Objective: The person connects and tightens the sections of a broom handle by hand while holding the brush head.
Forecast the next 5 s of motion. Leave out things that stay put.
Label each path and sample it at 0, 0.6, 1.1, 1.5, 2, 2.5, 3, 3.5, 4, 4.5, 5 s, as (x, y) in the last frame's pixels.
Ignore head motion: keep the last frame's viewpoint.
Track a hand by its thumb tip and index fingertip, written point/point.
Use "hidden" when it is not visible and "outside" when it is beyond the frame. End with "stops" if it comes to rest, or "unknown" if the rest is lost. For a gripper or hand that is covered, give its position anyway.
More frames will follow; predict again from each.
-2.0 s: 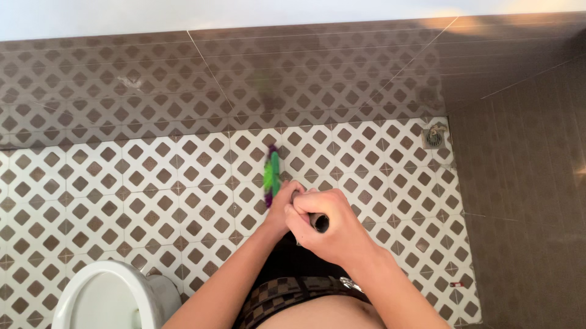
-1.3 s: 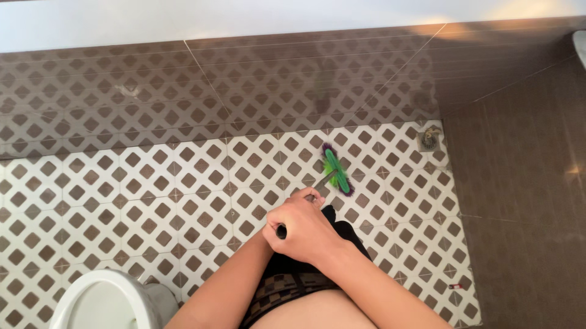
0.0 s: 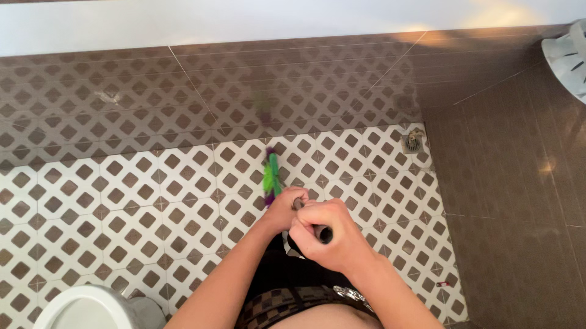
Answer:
green and purple broom with metal handle: (274, 177) (289, 172) (224, 194) (278, 186) (315, 184) (272, 179) (229, 194) (292, 174) (305, 168) (220, 169) (255, 152)
left hand: (312, 212)/(300, 207) (306, 206)/(306, 206) (281, 223)/(270, 215) (311, 219)/(306, 214) (320, 221)/(312, 218) (303, 220)/(296, 211) (282, 219)/(275, 210) (310, 212)/(307, 207) (312, 206)/(309, 207) (275, 195)/(271, 188) (306, 180)/(306, 175)
right hand: (296, 225)/(317, 234) (274, 233)/(300, 239) (275, 234)/(299, 246) (295, 235)/(317, 243) (283, 256)/(303, 260) (279, 247)/(311, 257) (281, 228)/(300, 241) (290, 236)/(307, 240) (284, 232)/(311, 237) (283, 191)/(295, 208) (317, 163)/(329, 187)

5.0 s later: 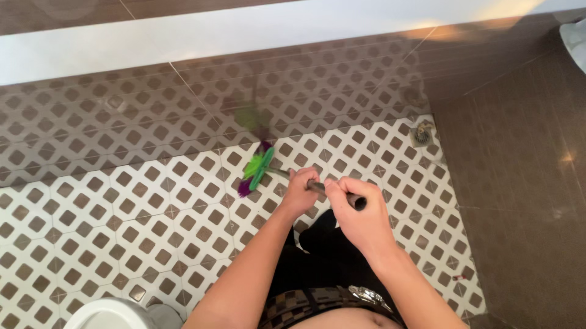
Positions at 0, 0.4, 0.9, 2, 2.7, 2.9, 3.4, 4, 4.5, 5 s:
green and purple broom with metal handle: (263, 168) (306, 159) (283, 169) (386, 115) (356, 94) (321, 108) (322, 114) (375, 101) (336, 98) (293, 124)
left hand: (316, 190)/(315, 185) (337, 196)/(332, 188) (308, 214)/(303, 204) (369, 160)/(369, 161) (380, 145)/(371, 132) (355, 144)/(346, 137) (363, 141)/(359, 137) (374, 147)/(372, 147) (355, 152)/(346, 144) (328, 154)/(323, 148)
right hand: (329, 183)/(342, 207) (327, 189)/(341, 207) (292, 237)/(319, 249) (352, 157)/(366, 163) (402, 104)/(433, 107) (389, 109)/(417, 112) (396, 106)/(411, 121) (381, 126)/(402, 129) (378, 124)/(409, 121) (362, 127)/(383, 124)

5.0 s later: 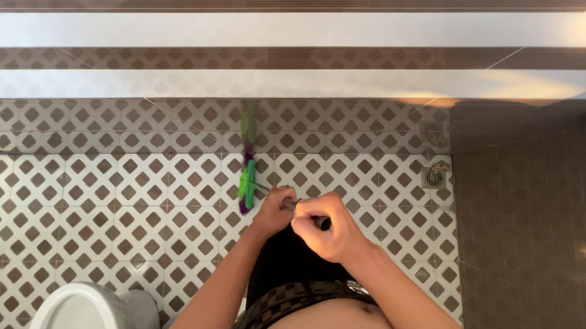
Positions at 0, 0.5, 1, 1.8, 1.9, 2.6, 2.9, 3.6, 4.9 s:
green and purple broom with metal handle: (251, 185) (331, 183) (299, 178) (294, 180) (310, 178) (430, 209) (468, 246) (434, 309) outside
left hand: (296, 209)/(291, 203) (322, 204)/(324, 208) (312, 221)/(305, 215) (329, 214)/(319, 208) (334, 220)/(326, 214) (378, 236)/(380, 239) (410, 259)/(417, 262) (407, 324)/(394, 300) outside
right hand: (301, 222)/(323, 224) (288, 232)/(310, 239) (297, 252)/(328, 254) (329, 224)/(347, 227) (329, 232)/(352, 236) (355, 252)/(370, 269) (391, 245)/(403, 269) (460, 311)/(499, 312) outside

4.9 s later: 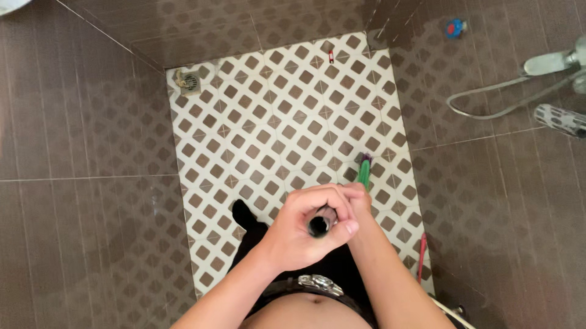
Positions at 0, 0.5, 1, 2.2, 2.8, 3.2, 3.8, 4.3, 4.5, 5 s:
green and purple broom with metal handle: (363, 177) (429, 172) (431, 157) (315, 43) (426, 76) (430, 97) (403, 31) outside (459, 17) (410, 49)
left hand: (352, 224)/(340, 226) (425, 213)/(412, 216) (428, 174)/(406, 187) (379, 96)/(348, 111) (409, 81)/(388, 100) (413, 74)/(411, 89) (499, 49)/(482, 68) (502, 0)/(470, 22) (472, 27)/(451, 43) (419, 53)/(414, 67)
right hand: (349, 186)/(344, 191) (402, 183)/(390, 189) (385, 170)/(385, 171) (308, 100)/(313, 105) (387, 111)/(384, 116) (380, 121)/(376, 122) (388, 78)/(395, 82) (400, 49)/(414, 56) (410, 72)/(412, 75) (374, 87)/(377, 96)

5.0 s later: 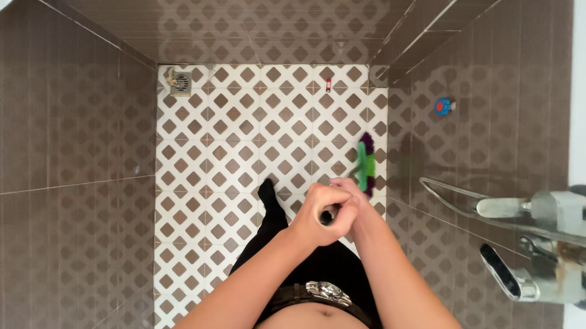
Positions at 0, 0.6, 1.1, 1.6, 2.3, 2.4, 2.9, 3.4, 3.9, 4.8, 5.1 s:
green and purple broom with metal handle: (362, 167) (262, 141) (363, 140) (371, 168) (328, 160) (311, 151) (254, 123) (352, 137) (352, 162) (248, 132) (261, 128)
left hand: (352, 203)/(345, 215) (377, 231)/(348, 235) (341, 219)/(322, 225) (387, 222)/(361, 232) (335, 212)/(314, 225) (332, 209)/(311, 221) (356, 230)/(328, 238) (328, 203)/(305, 215) (325, 187)/(312, 198) (346, 204)/(343, 213) (343, 162)/(341, 168)
right hand: (332, 177)/(332, 188) (303, 176)/(291, 181) (331, 166)/(331, 177) (356, 183)/(359, 195) (308, 173)/(309, 185) (298, 174)/(304, 184) (287, 167)/(286, 173) (322, 160)/(321, 174) (322, 170)/(314, 180) (293, 158)/(303, 172) (301, 152)/(289, 162)

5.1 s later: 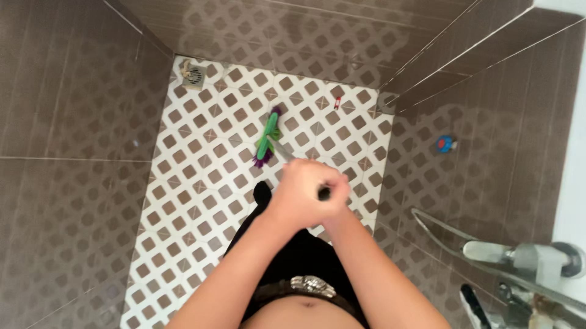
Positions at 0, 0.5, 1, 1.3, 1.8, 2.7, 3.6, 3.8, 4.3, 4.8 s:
green and purple broom with metal handle: (268, 137) (288, 78) (259, 43) (260, 33) (275, 14) outside (359, 47) (323, 33) outside (358, 7)
left hand: (343, 184)/(339, 189) (310, 65)/(298, 83) outside/(262, 1) outside outside outside (377, 53)/(354, 63) (367, 57)/(346, 65) (370, 57)/(347, 67) (363, 7)/(337, 31)
right hand: (302, 166)/(289, 173) (336, 132)/(335, 127) (394, 79)/(390, 77) (393, 88)/(389, 86) (410, 91)/(406, 89) (361, 79)/(348, 91) (330, 98)/(331, 102) (325, 90)/(324, 91) (302, 56)/(316, 63) (335, 52)/(330, 57)

